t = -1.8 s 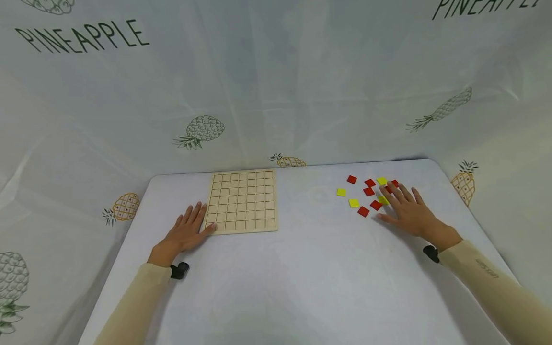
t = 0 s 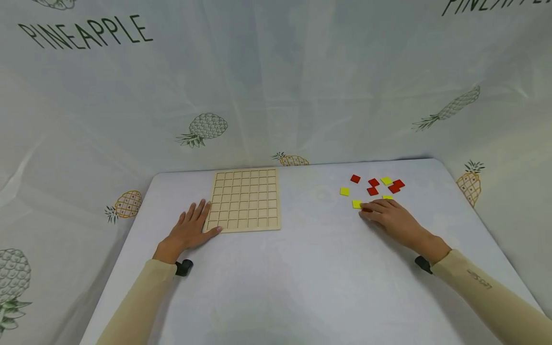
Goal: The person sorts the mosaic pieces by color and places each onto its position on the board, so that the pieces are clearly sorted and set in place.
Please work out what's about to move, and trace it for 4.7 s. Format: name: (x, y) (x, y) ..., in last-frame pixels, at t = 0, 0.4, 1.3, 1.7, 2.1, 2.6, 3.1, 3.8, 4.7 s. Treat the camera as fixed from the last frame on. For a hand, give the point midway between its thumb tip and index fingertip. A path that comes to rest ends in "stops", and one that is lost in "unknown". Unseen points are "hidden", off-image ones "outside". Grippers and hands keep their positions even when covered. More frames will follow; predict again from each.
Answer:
red square mosaic tile: (367, 211) hidden hidden (347, 210) (336, 207) (321, 205) (303, 204) (277, 203) (245, 198)
right hand: (372, 220) (373, 219) (367, 219) (354, 213) (341, 210) (325, 206) (305, 206) (279, 205) (244, 200)

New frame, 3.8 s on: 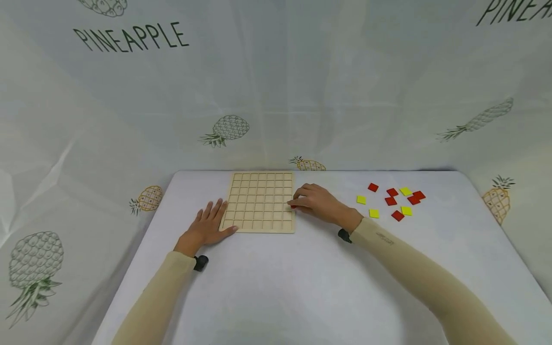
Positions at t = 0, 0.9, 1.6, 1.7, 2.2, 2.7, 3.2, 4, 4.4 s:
red square mosaic tile: (293, 207) (262, 200) (241, 193) (241, 193) (235, 191) stops
right hand: (295, 209) (260, 201) (239, 195) (237, 194) (232, 192) (232, 192) (232, 191) (237, 196) (251, 192)

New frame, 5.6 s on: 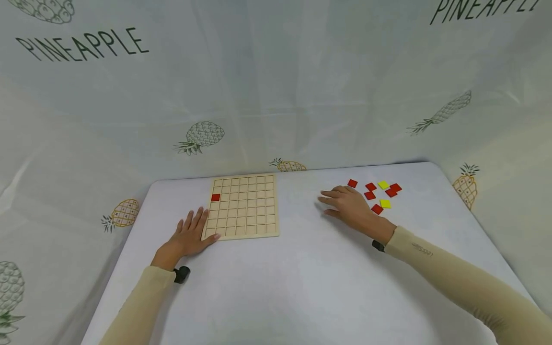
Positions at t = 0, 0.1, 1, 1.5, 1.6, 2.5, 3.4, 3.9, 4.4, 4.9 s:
red square mosaic tile: (377, 209) (377, 209) (377, 210) (377, 210) (376, 211) (373, 213) hidden hidden (369, 214) (339, 202)
right hand: (324, 207) (331, 209) (372, 213) (381, 213) (381, 214) (379, 216) (377, 218) (377, 217) (375, 216) (343, 205)

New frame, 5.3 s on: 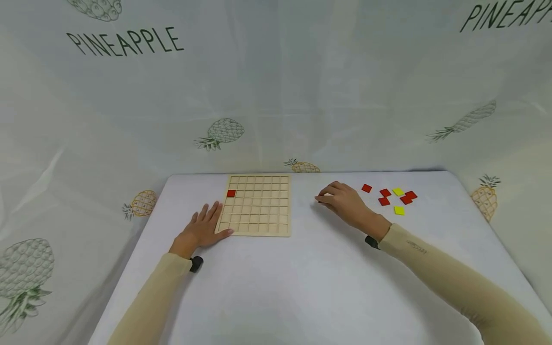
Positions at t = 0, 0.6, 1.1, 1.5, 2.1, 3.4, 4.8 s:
red square mosaic tile: (320, 202) (289, 198) (265, 195) (248, 193) (239, 192) stops
right hand: (322, 203) (289, 199) (265, 196) (246, 196) (237, 194) (235, 195) (243, 197)

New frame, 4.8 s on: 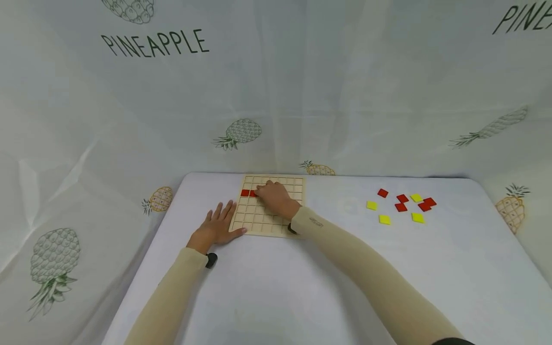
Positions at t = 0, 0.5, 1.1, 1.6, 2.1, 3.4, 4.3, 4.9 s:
red square mosaic tile: (401, 207) (401, 207) (401, 207) (401, 207) (401, 207) (401, 212) (356, 202) (314, 199)
right hand: (258, 197) (289, 200) (343, 204) (393, 210) (409, 213) (407, 216) (359, 204) (315, 201)

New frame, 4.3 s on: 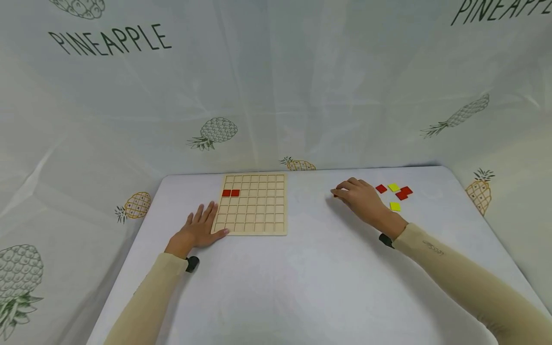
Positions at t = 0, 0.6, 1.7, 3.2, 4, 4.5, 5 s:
red square mosaic tile: (336, 196) (295, 195) (254, 191) (242, 191) stops
right hand: (339, 197) (296, 197) (251, 194) (240, 195) (245, 200) (264, 204) (302, 197)

